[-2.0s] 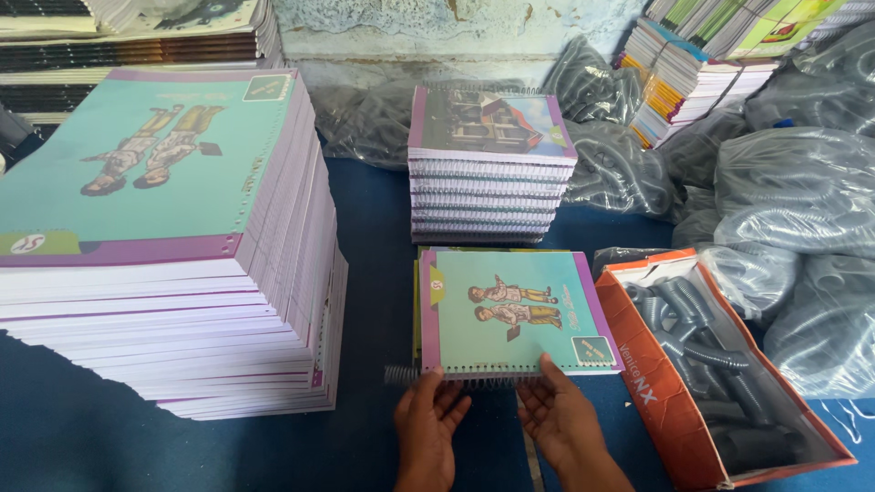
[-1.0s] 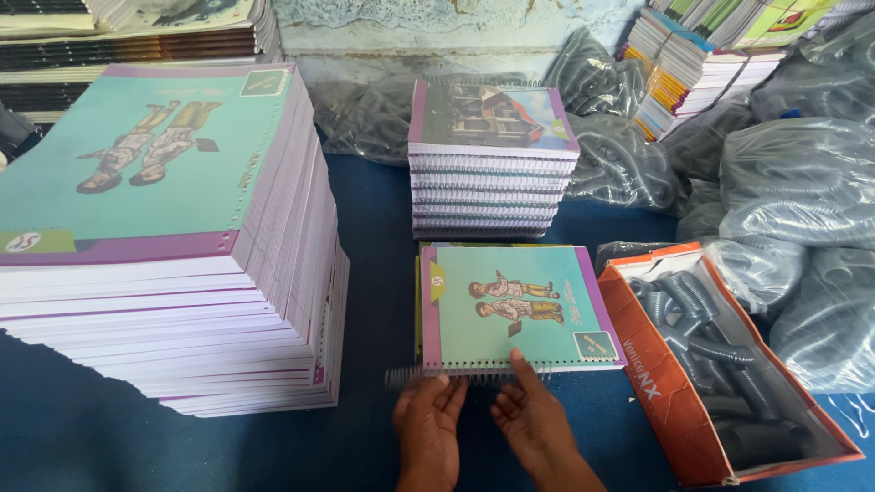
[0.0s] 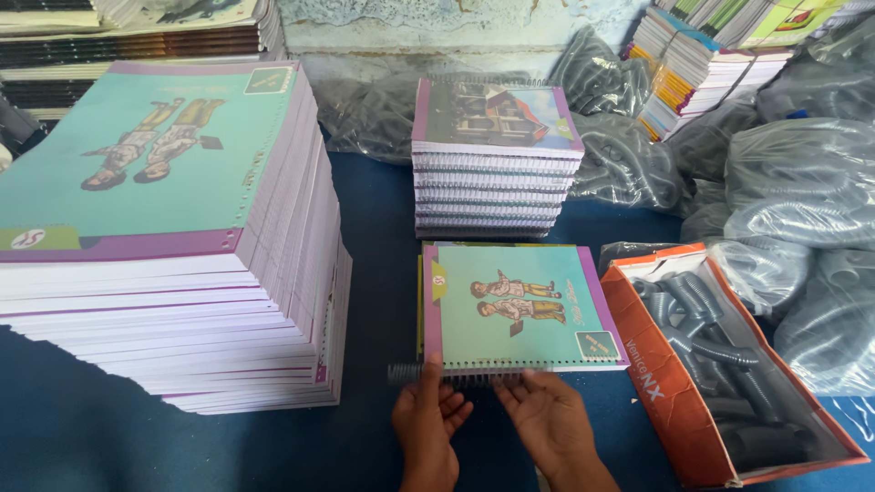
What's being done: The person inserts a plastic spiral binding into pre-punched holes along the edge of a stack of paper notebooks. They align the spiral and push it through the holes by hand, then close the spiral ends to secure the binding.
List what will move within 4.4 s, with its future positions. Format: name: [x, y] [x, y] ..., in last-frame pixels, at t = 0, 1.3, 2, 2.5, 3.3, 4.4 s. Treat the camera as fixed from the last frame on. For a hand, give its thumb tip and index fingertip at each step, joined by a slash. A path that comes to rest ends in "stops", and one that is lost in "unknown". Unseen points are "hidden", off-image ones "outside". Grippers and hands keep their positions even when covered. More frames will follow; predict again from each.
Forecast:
left hand: [433, 356]/[441, 381] [445, 367]/[450, 367] [444, 360]/[446, 374] [441, 374]/[430, 367] [456, 365]/[460, 374] [434, 358]/[446, 374]
right hand: [531, 370]/[523, 355] [542, 362]/[531, 366] [565, 367]/[553, 374] [562, 348]/[533, 381] [533, 360]/[519, 361] [529, 355]/[518, 367]

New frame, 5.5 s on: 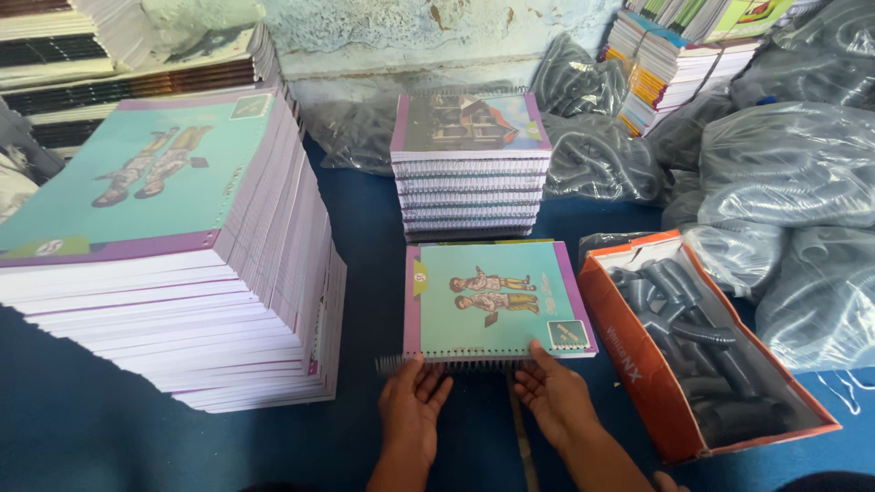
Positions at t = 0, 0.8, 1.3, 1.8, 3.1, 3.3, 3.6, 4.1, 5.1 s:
clear plastic spiral coil: [459, 365] [455, 343] [454, 353] [456, 359] [459, 363] [459, 363] [458, 363] [463, 363] [466, 364]
left hand: [415, 358]/[420, 359] [413, 327]/[420, 326] [435, 342]/[432, 346] [441, 347]/[432, 342] [410, 342]/[416, 355] [416, 352]/[416, 350] [420, 341]/[421, 354] [455, 343]/[454, 354] [424, 343]/[429, 347]
right hand: [535, 344]/[529, 357] [520, 326]/[506, 329] [530, 327]/[508, 354] [500, 342]/[498, 355] [529, 334]/[508, 347] [536, 327]/[509, 350] [501, 355]/[501, 344] [514, 348]/[508, 339] [543, 354]/[538, 360]

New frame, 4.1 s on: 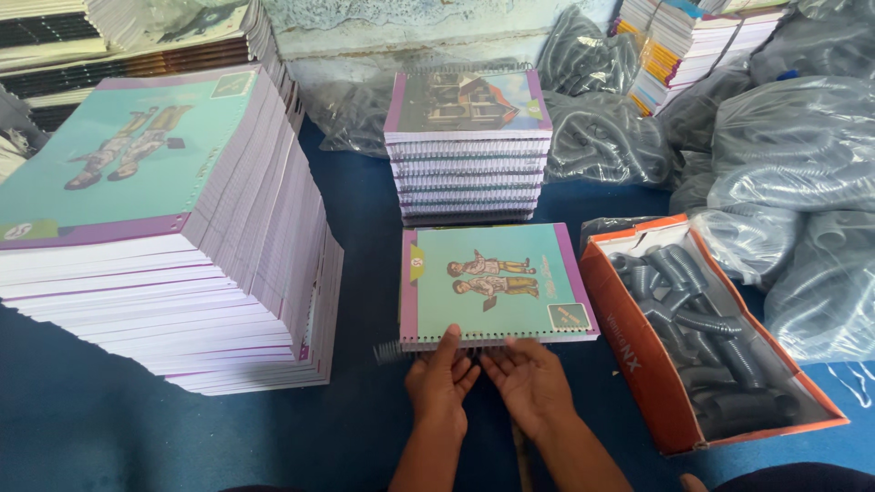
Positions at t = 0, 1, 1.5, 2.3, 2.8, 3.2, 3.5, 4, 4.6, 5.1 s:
left hand: [454, 329]/[453, 340] [422, 329]/[427, 332] [405, 342]/[418, 338] [443, 335]/[436, 328] [418, 333]/[429, 335] [413, 335]/[427, 338] [418, 322]/[437, 344] [416, 330]/[425, 342] [444, 334]/[443, 340] [408, 335]/[424, 337]
right hand: [512, 335]/[507, 325] [543, 341]/[538, 346] [544, 327]/[529, 352] [521, 323]/[511, 345] [535, 329]/[511, 338] [537, 326]/[516, 349] [515, 338]/[509, 332] [523, 340]/[512, 333] [527, 331]/[513, 335] [527, 325]/[520, 346]

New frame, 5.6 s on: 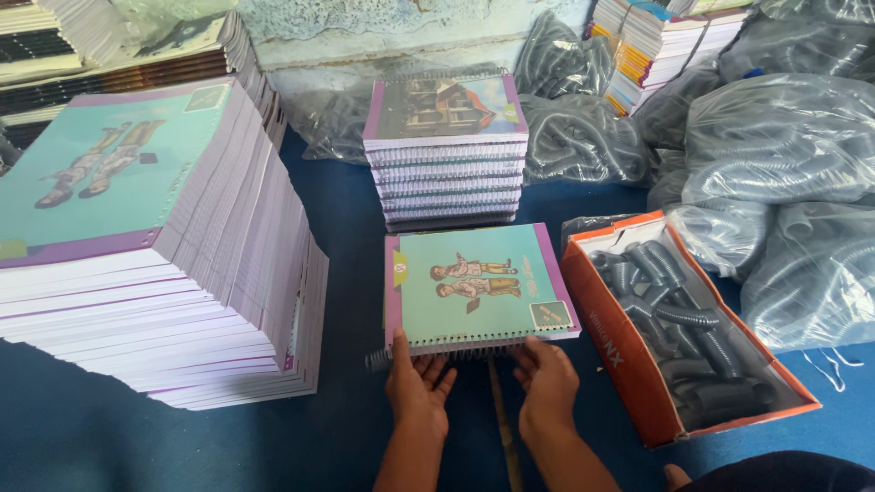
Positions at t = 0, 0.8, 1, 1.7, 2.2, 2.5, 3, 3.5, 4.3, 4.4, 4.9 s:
left hand: [397, 332]/[417, 341] [419, 344]/[422, 338] [419, 331]/[427, 346] [438, 331]/[444, 350] [398, 340]/[414, 345] [398, 339]/[421, 345] [435, 328]/[444, 349] [433, 328]/[443, 349] [395, 344]/[401, 344] [399, 340]/[402, 353] [438, 344]/[431, 337]
right hand: [533, 339]/[525, 338] [535, 320]/[518, 348] [524, 327]/[509, 336] [503, 338]/[495, 332] [511, 332]/[495, 336] [504, 333]/[495, 341] [534, 339]/[520, 337] [539, 341]/[536, 348] [549, 316]/[519, 336] [537, 323]/[511, 332] [506, 327]/[501, 342]

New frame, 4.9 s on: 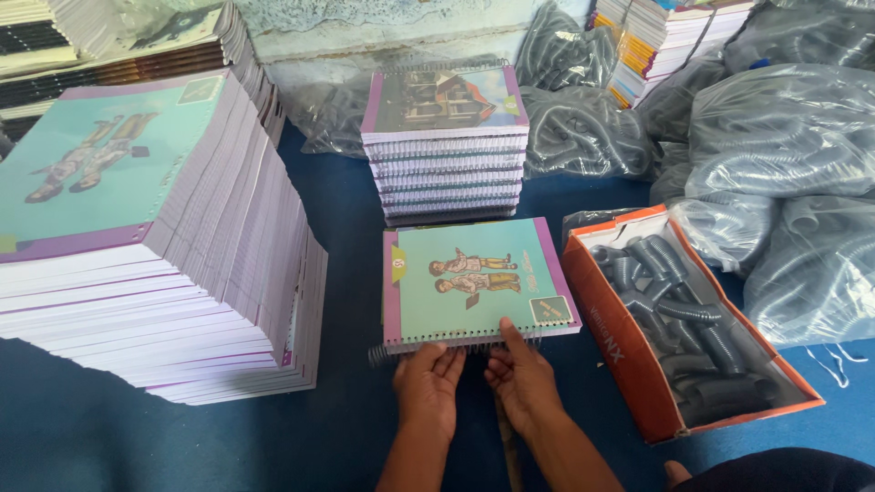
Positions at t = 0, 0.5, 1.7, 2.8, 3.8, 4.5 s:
left hand: [437, 339]/[430, 332] [416, 336]/[425, 336] [410, 331]/[415, 341] [375, 339]/[394, 340] [402, 339]/[406, 337] [450, 339]/[442, 333]
right hand: [507, 322]/[501, 337] [493, 329]/[489, 338] [509, 328]/[515, 334] [547, 334]/[535, 337] [546, 314]/[522, 342] [507, 319]/[499, 340]

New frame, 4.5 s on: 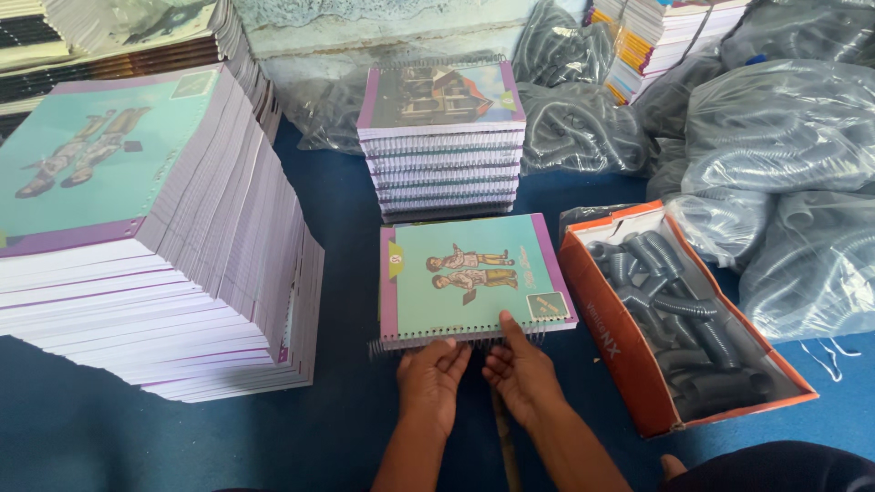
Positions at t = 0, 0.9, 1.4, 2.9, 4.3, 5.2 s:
left hand: [447, 335]/[439, 329] [399, 325]/[412, 345] [414, 336]/[416, 336] [403, 325]/[418, 345] [391, 327]/[416, 345] [402, 332]/[410, 346]
right hand: [504, 315]/[496, 337] [541, 320]/[518, 323] [526, 315]/[512, 318] [515, 324]/[513, 325] [543, 332]/[539, 337] [551, 311]/[531, 327]

